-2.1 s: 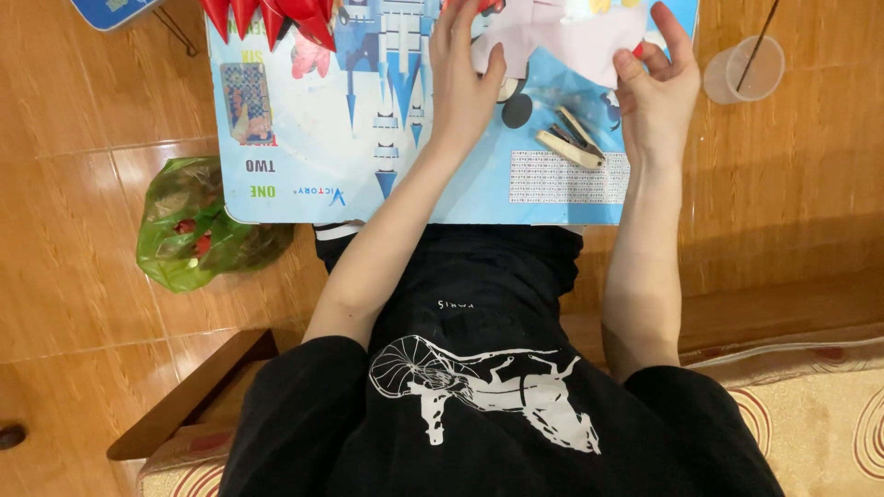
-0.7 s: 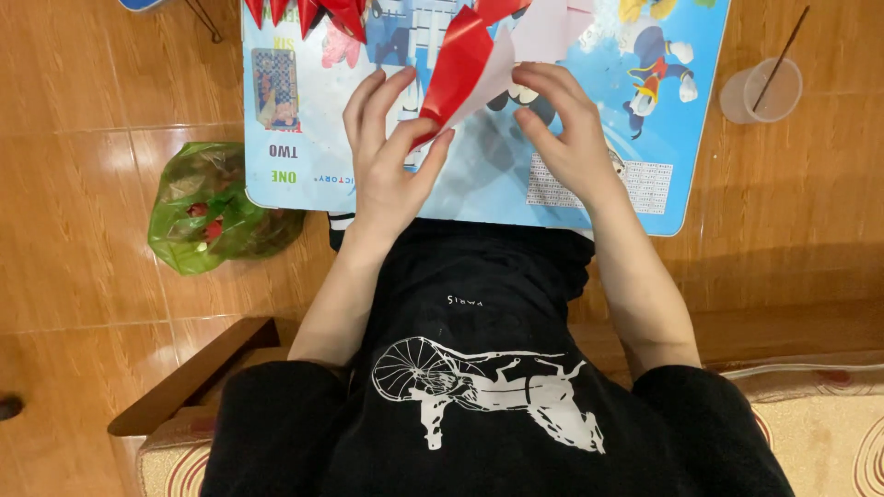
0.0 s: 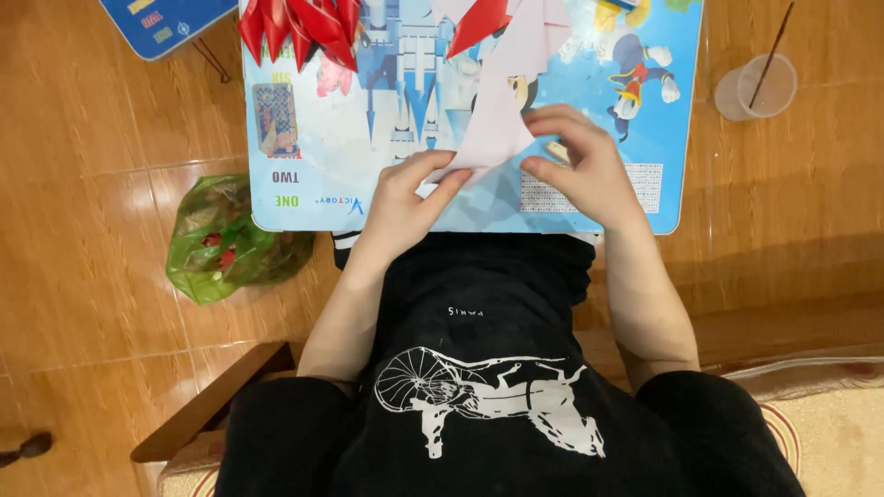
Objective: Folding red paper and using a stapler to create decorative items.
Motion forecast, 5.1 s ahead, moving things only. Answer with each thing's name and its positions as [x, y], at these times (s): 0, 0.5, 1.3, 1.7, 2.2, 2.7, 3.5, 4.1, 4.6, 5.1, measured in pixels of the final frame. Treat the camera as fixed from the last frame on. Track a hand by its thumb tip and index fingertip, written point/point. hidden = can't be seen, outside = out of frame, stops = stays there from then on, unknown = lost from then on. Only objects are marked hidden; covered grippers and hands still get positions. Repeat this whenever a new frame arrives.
red paper sheet with white back: [490, 131] [509, 168] [579, 136] [540, 152] [517, 134] [528, 146] [526, 146] [537, 138] [527, 155] [542, 161]
left hand: [463, 176]/[456, 157] [472, 180]/[472, 165] [423, 139]/[428, 118] [531, 191]/[526, 123] [508, 145]/[508, 139] [518, 153]/[520, 154] [515, 151]/[518, 148] [508, 148]/[513, 152] [512, 170]/[506, 164] [510, 176]/[498, 177]
right hand: [523, 170]/[524, 137] [519, 175]/[516, 162] [580, 147]/[580, 125] [542, 165]/[535, 144] [557, 163]/[550, 124] [594, 125]/[590, 126] [590, 125]/[580, 131] [606, 115]/[593, 125] [588, 176]/[612, 132] [537, 173]/[538, 157]

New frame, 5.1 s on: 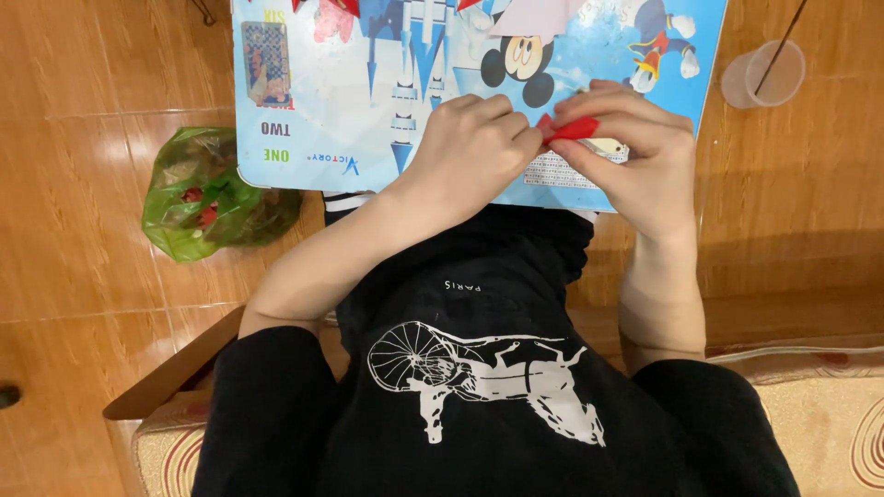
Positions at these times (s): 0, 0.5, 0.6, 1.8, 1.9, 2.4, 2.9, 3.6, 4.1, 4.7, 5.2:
red paper sheet with white back: [564, 130] [569, 151] [573, 141] [548, 145] [547, 151] [552, 156] [556, 159] [554, 162] [557, 159] [558, 152] [548, 155]
left hand: [526, 145]/[513, 146] [555, 171]/[531, 163] [553, 164]/[529, 156] [549, 134]/[547, 120] [548, 139]/[548, 125] [554, 145]/[554, 131] [555, 148]/[557, 131] [555, 148]/[555, 131] [558, 149]/[558, 132] [556, 144]/[556, 130] [565, 148]/[565, 112]
right hand: [557, 143]/[561, 126] [583, 148]/[589, 140] [586, 136]/[597, 99] [586, 112]/[596, 96] [606, 100]/[605, 102] [614, 101]/[619, 104] [630, 92]/[632, 107] [614, 97]/[624, 105] [619, 95]/[628, 103] [627, 92]/[640, 102] [581, 121]/[593, 120]

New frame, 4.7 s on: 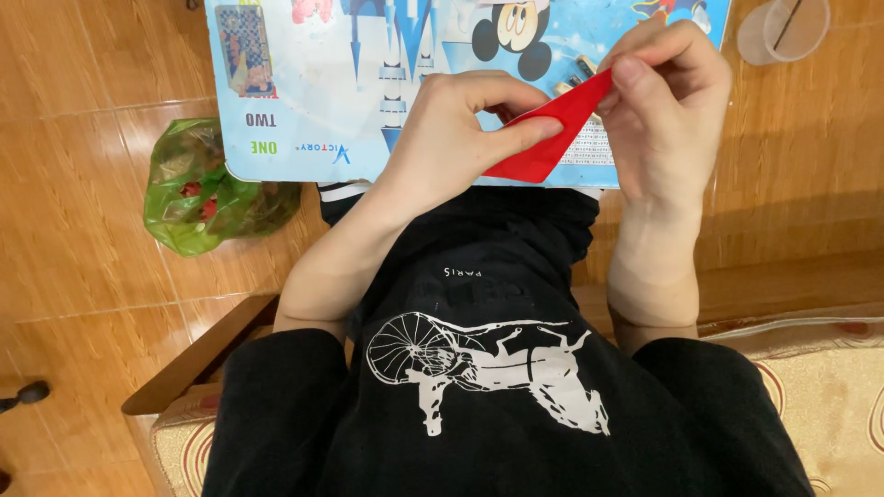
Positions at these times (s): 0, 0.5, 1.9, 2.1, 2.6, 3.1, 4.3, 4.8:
red paper sheet with white back: [551, 135] [541, 138] [483, 82] [484, 81] [488, 90] [489, 123] [493, 124] [488, 117]
left hand: [548, 127]/[548, 112] [558, 131]/[558, 92] [480, 13]/[476, 36] [486, 24]/[494, 24] [450, 74]/[453, 50] [475, 184]/[474, 143] [470, 137]/[459, 137] [465, 134]/[459, 127]
right hand: [624, 66]/[639, 77] [576, 100]/[588, 99] [531, 80]/[535, 78] [532, 87]/[539, 83] [518, 121]/[517, 115] [502, 167]/[501, 153] [506, 122]/[509, 105] [508, 146]/[498, 116]

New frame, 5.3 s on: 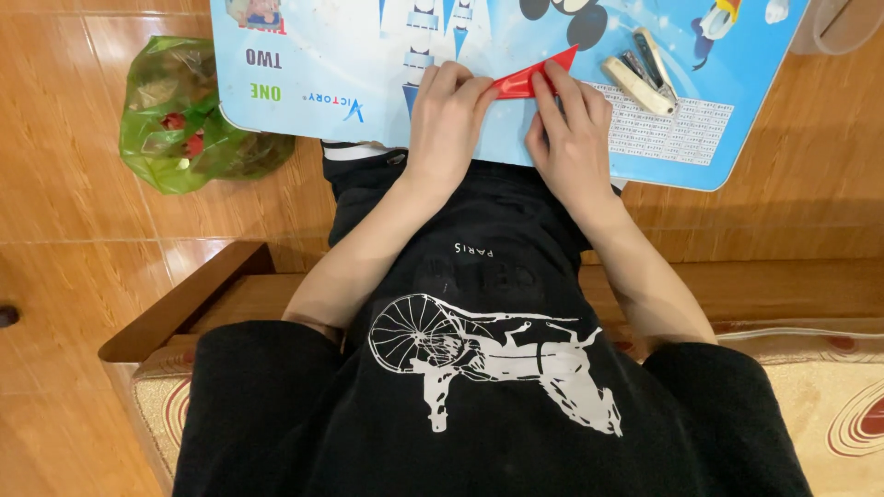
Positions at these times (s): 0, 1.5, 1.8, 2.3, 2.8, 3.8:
left hand: [492, 93]/[489, 81] [492, 87]/[486, 80] [477, 96]/[471, 88] [471, 100]/[463, 94] [470, 101]/[457, 96] [448, 102]/[426, 104]
right hand: [540, 116]/[537, 76] [522, 129]/[534, 72] [515, 129]/[513, 74] [516, 135]/[516, 75] [517, 136]/[515, 75] [509, 134]/[502, 79]

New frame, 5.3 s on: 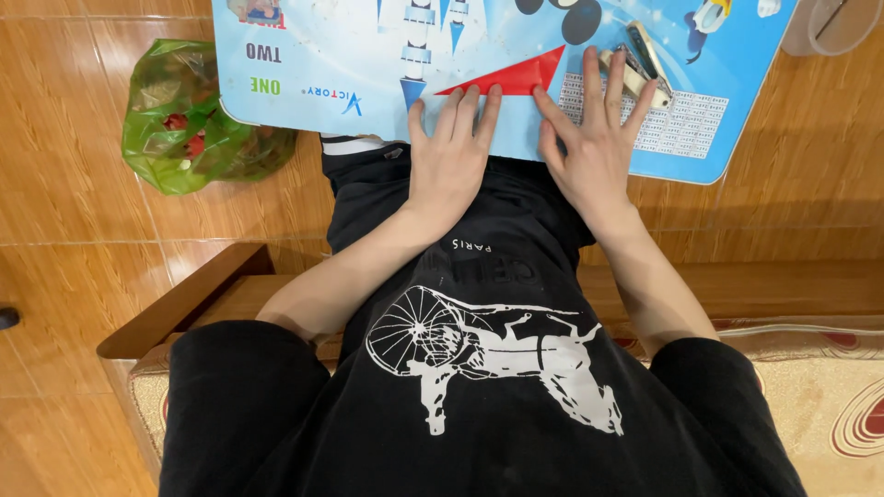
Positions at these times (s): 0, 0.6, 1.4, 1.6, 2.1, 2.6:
left hand: [476, 135]/[491, 85] [477, 149]/[481, 102] [483, 152]/[482, 99] stops
right hand: [543, 121]/[533, 93] [491, 144]/[492, 89] [492, 141]/[493, 95] [496, 140]/[497, 93] [540, 129]/[528, 105] [534, 131]/[535, 90]

